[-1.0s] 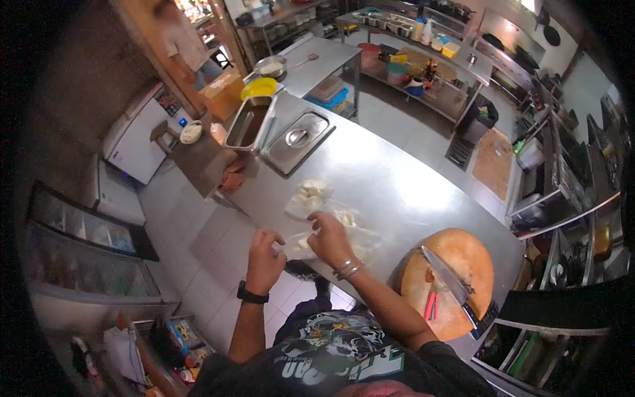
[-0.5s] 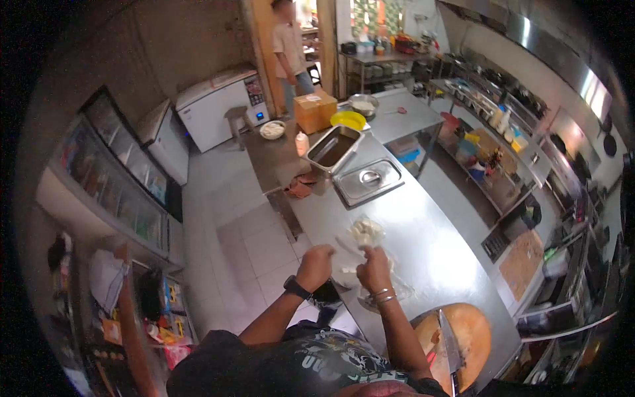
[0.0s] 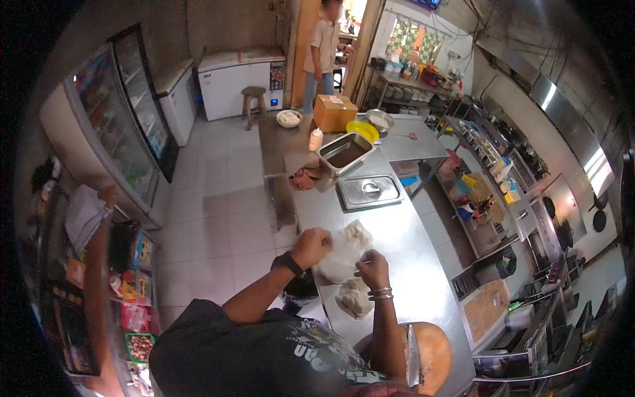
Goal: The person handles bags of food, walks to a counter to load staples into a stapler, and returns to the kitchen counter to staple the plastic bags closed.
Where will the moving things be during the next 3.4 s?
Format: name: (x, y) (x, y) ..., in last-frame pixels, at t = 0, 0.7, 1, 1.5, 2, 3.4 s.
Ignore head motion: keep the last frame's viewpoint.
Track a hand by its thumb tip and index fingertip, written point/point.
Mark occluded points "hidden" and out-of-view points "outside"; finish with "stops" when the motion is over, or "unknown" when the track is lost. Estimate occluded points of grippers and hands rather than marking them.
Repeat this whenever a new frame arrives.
clear plastic bag of dumplings with dark sauce: (339, 262) (355, 241) (370, 244) (368, 293) (378, 289) (347, 268)
left hand: (329, 246)/(329, 244) (373, 216)/(373, 200) (370, 263)/(373, 246) (364, 270)/(368, 273) (374, 258)/(377, 261) (337, 262)/(343, 254)
right hand: (358, 262)/(361, 263) (364, 243)/(363, 239) (378, 243)/(382, 243) (386, 277)/(387, 267) (413, 271)/(412, 271) (365, 271)/(367, 262)

